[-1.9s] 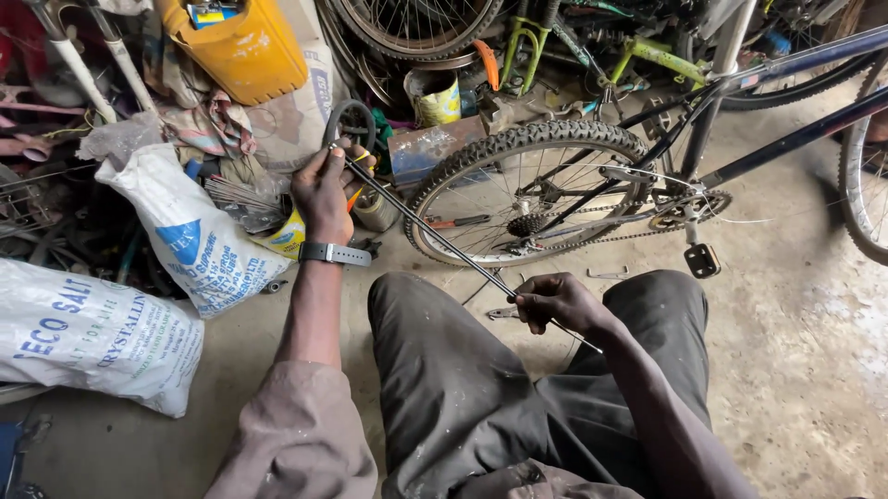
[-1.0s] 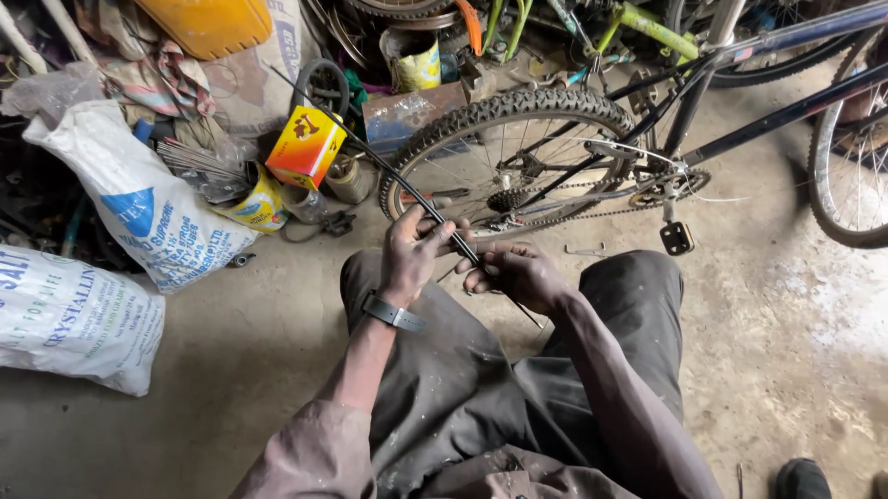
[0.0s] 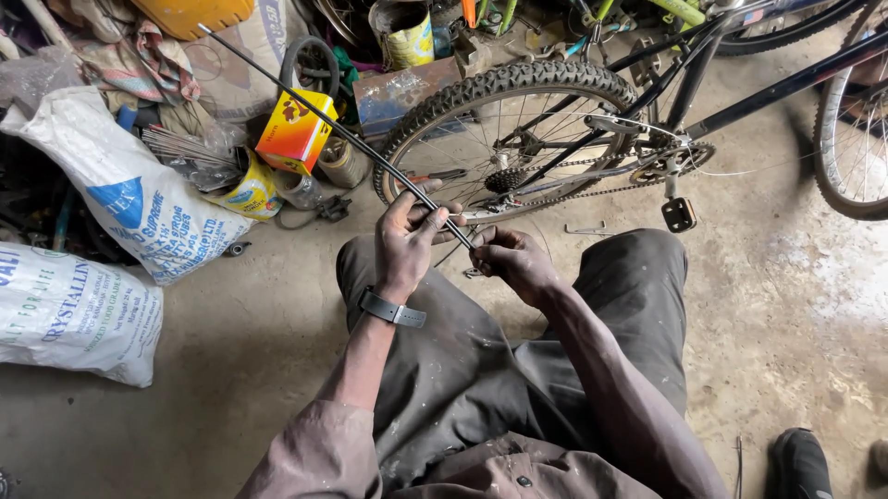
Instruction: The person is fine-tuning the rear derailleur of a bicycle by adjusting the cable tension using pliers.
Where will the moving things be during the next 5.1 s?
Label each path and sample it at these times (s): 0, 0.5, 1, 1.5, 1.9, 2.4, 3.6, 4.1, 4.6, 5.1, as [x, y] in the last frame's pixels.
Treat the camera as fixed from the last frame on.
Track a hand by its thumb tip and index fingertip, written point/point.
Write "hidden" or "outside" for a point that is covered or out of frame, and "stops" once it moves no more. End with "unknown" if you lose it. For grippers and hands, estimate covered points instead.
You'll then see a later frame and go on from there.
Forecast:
long black cable housing: [388, 168] [389, 162] [402, 164] [429, 162] [454, 218] [485, 220] [458, 189] [431, 205] [449, 200] [440, 190]
shorter black cable housing: [337, 128] [339, 120] [353, 118] [383, 112] [410, 229] [436, 289] [465, 282] stops
red-handled pliers: [484, 248] [484, 248] [484, 248] [484, 248] [484, 248] [484, 248] [484, 248] [491, 224] [496, 245] [500, 263]
left hand: [442, 210]/[437, 183] [449, 214]/[446, 185] [459, 214]/[456, 186] [482, 207]/[481, 180] [439, 239]/[435, 232] [475, 279]/[477, 281] [479, 191]/[474, 195] [467, 205]/[464, 210] [454, 188]/[453, 193] [464, 187]/[464, 189]
right hand: [476, 252]/[475, 244] [477, 255]/[477, 247] [482, 254]/[482, 251] [497, 247]/[499, 245] [489, 232]/[489, 227] [516, 226]/[518, 220] [486, 187]/[480, 173] [508, 237]/[504, 226] [509, 277]/[508, 261] [514, 270]/[519, 268]

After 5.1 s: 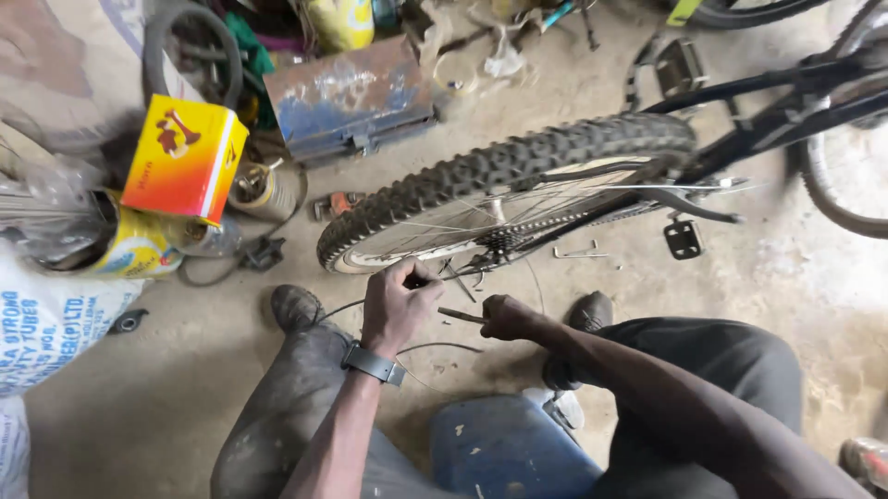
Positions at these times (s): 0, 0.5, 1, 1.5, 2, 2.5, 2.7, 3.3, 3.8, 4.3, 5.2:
long black cable housing: [402, 288] [422, 334] [422, 330] [421, 336] [419, 335] [423, 336] [425, 337] [429, 334] [427, 333] [429, 323] [429, 324]
red-handled pliers: [469, 317] [512, 343] [500, 342] [493, 335] [489, 321] [484, 316] stops
left hand: [438, 287]/[437, 285] [464, 319]/[461, 317] [466, 319]/[463, 320] [467, 327]/[467, 329] [459, 320]/[458, 326] [456, 316]/[457, 325] [458, 315]/[459, 323] [459, 314]/[459, 335] [456, 316]/[453, 341] [457, 314]/[453, 322] [455, 314]/[453, 334]
right hand: [486, 327]/[490, 321] [527, 390]/[533, 389] [507, 393]/[521, 396] [506, 381]/[506, 373] [499, 368]/[500, 337] [493, 352]/[494, 348] [497, 361]/[489, 358] [490, 353]/[484, 318] [485, 353]/[483, 335] [483, 360]/[482, 327] [488, 349]/[485, 337]

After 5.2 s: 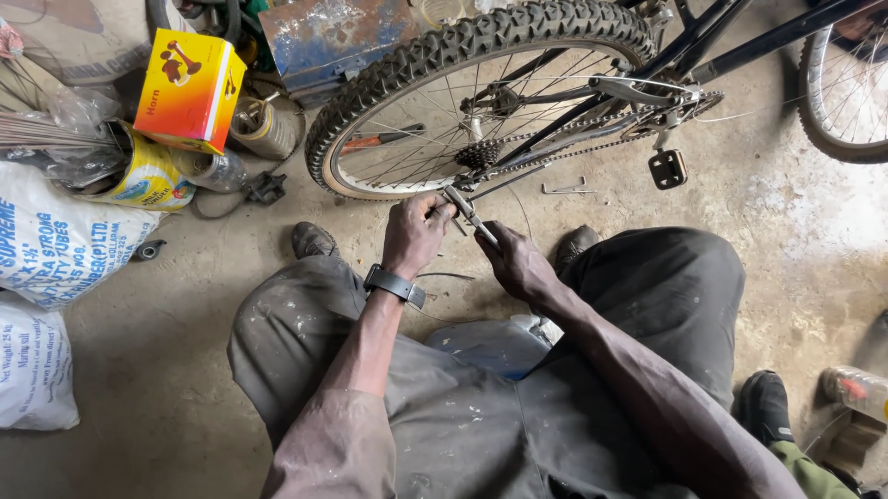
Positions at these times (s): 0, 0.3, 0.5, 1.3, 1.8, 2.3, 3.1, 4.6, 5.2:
red-handled pliers: [475, 220] [474, 220] [475, 219] [477, 222] [478, 222] [476, 224] [477, 224] [484, 220] [549, 176]
left hand: [448, 207]/[447, 227] [448, 207]/[447, 225] [452, 209]/[452, 219] [453, 213]/[454, 217] [452, 210]/[452, 219] [448, 214]/[450, 223] [447, 215]/[452, 228] [454, 193]/[465, 203] [477, 205]/[482, 206]
right hand: [482, 244]/[479, 235] [483, 248]/[481, 244] [480, 246]/[478, 247] [480, 250]/[484, 257] [483, 250]/[483, 246] [485, 251]/[487, 246] [481, 249]/[481, 243] [484, 243]/[483, 244] [511, 195]/[517, 191]

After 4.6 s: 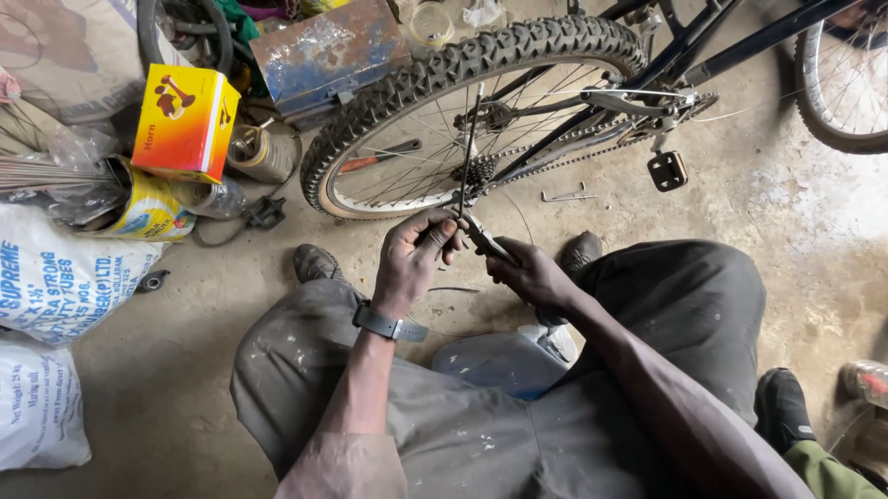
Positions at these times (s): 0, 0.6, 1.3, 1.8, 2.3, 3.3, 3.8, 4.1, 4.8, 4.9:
long black cable housing: [430, 237] [426, 249] [448, 265] [446, 288] [455, 281] [433, 282] [436, 278] [437, 272] [441, 280] [439, 280]
red-handled pliers: [486, 241] [549, 199] [549, 227] [557, 242] [553, 246] [584, 220] [546, 226] stops
left hand: [454, 220]/[465, 229] [477, 232]/[482, 233] [509, 257]/[517, 262] [508, 262]/[513, 260] [522, 265]/[523, 272] [507, 260]/[501, 258] [509, 256]/[500, 257] [510, 252]/[501, 252] [505, 246]/[511, 249] [502, 242]/[508, 245]
right hand: [487, 264]/[486, 264] [511, 221]/[517, 215] [523, 226]/[524, 226] [531, 232]/[533, 235] [531, 238]/[533, 240] [551, 230]/[559, 236] [517, 239]/[523, 244] [512, 251]/[521, 255] [522, 236]/[526, 251] [521, 235]/[526, 250]

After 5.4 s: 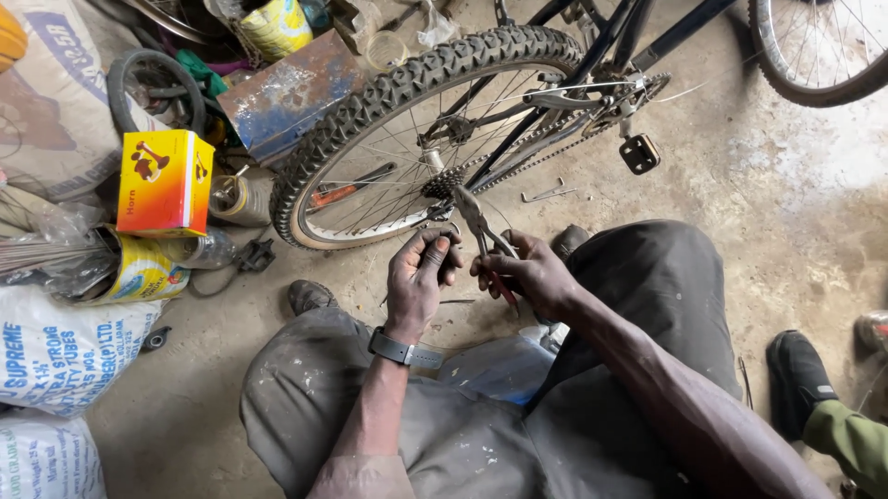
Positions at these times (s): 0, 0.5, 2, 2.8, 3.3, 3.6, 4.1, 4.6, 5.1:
long black cable housing: [407, 281] [386, 278] [393, 285] [393, 285] [394, 287] [391, 289] stops
left hand: [443, 235]/[457, 241] [423, 233]/[440, 237] [433, 240]/[441, 252] [432, 238]/[442, 248] [428, 232]/[442, 242] [428, 232]/[439, 241] [430, 232]/[441, 244] [430, 234]/[438, 245] [429, 236]/[433, 236]
right hand: [486, 259]/[494, 255] [487, 268]/[484, 274] [491, 271]/[502, 288] [487, 269]/[498, 292] [482, 265]/[494, 286] [484, 263]/[491, 284] [489, 266]/[501, 291] [485, 267]/[500, 297] [491, 263]/[497, 277]

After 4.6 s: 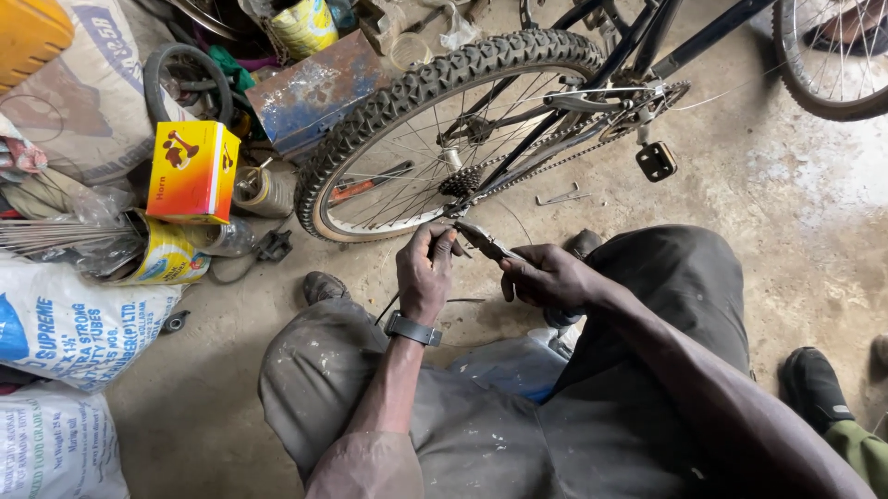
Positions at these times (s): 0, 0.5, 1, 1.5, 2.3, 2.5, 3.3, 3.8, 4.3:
long black cable housing: [404, 288] [408, 286] [405, 287] [412, 260] [441, 277] [458, 257] [450, 221] [426, 222] [482, 243]
red-handled pliers: [493, 248] [498, 233] [489, 237] [496, 264] [470, 284] [480, 289] stops
thin silver cable wire: [605, 90] [605, 90] [605, 90] [605, 90] [605, 90] [605, 90] [605, 90] [605, 90] [619, 134]
left hand: [451, 228]/[458, 240] [449, 231]/[453, 230] [451, 228]/[453, 232] [439, 220]/[442, 223] [399, 212]/[399, 203] [378, 217]/[376, 217] [362, 246]/[366, 248] [368, 261]/[365, 262] [508, 246]/[495, 210]
right hand: [504, 264]/[517, 295] [510, 260]/[515, 275] [496, 265]/[515, 269] [495, 277]/[506, 278] [446, 256]/[449, 271] [475, 269]/[469, 271] [553, 150]/[537, 154] [522, 123]/[512, 122] [514, 183]/[500, 181]

